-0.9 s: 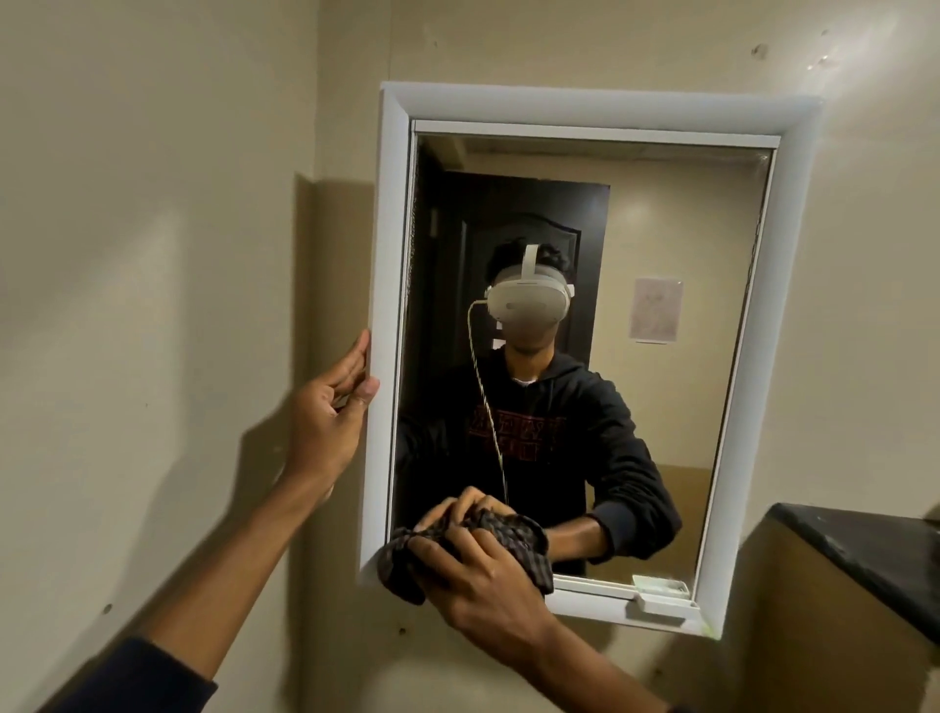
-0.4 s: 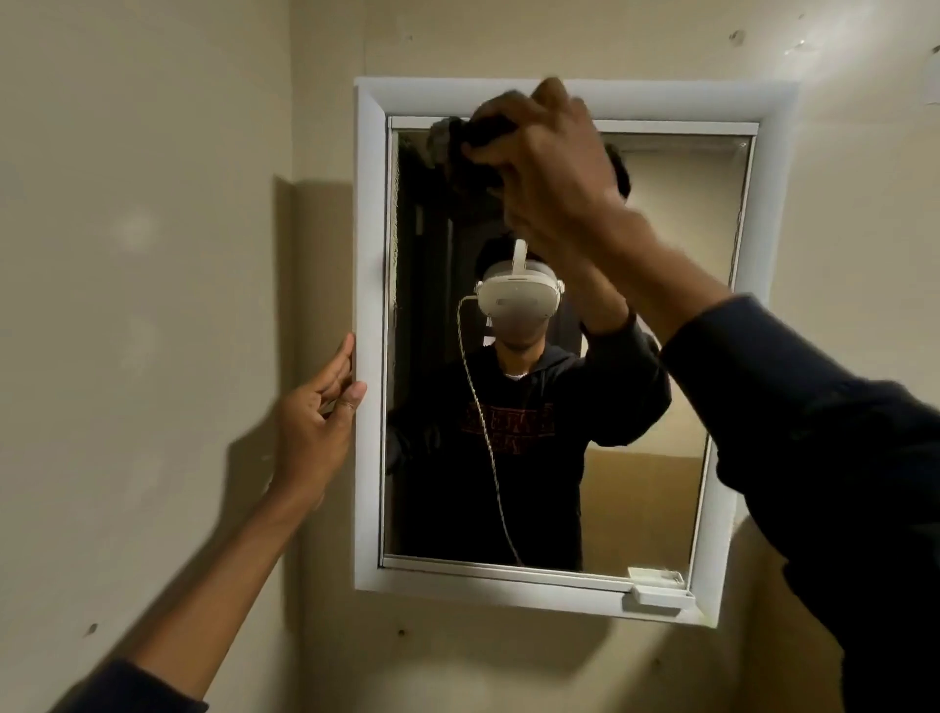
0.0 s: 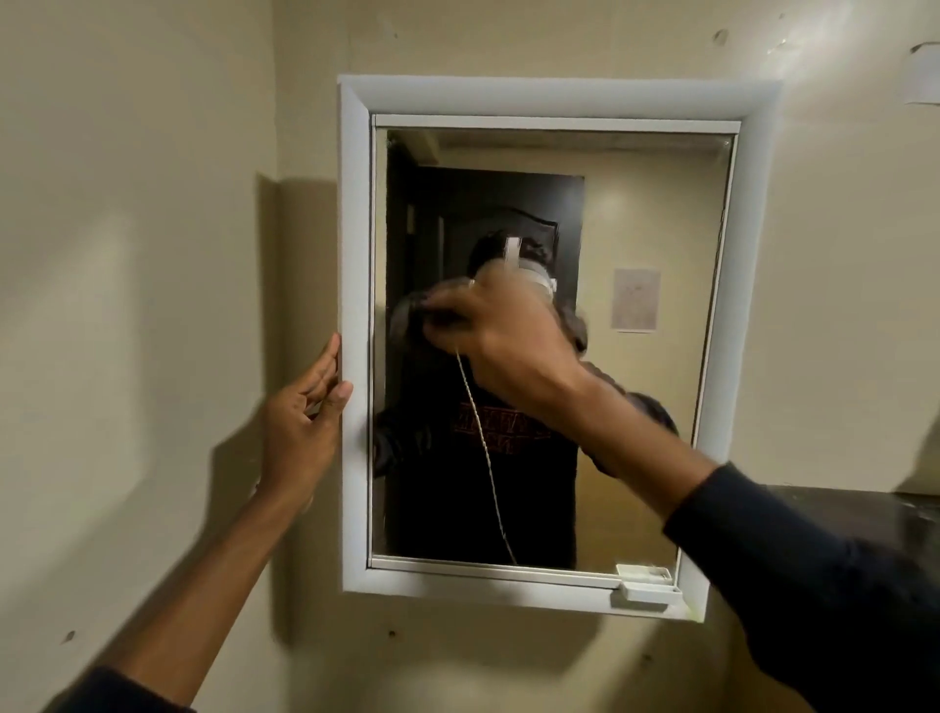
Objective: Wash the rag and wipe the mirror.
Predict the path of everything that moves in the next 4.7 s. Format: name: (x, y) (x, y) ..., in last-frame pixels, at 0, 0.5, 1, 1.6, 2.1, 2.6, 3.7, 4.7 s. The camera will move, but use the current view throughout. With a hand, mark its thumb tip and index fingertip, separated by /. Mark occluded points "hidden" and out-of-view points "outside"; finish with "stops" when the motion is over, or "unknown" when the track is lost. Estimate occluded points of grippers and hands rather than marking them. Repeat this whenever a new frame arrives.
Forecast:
dark checkered rag: (473, 322) (499, 543) (595, 159) (582, 571) (673, 212) (679, 297) (647, 543) (674, 327)
left hand: (351, 385)/(335, 337) (352, 388)/(337, 339) (350, 388)/(337, 339) (350, 388)/(337, 337) (352, 390)/(338, 339) (350, 389)/(335, 338) (347, 379)/(336, 334) (512, 374)/(485, 289)
right hand: (456, 359)/(425, 343) (472, 554)/(451, 539) (572, 156)/(554, 150) (550, 589)/(526, 579) (653, 206)/(633, 196) (650, 324)/(638, 304) (636, 550)/(599, 535) (632, 348)/(621, 297)

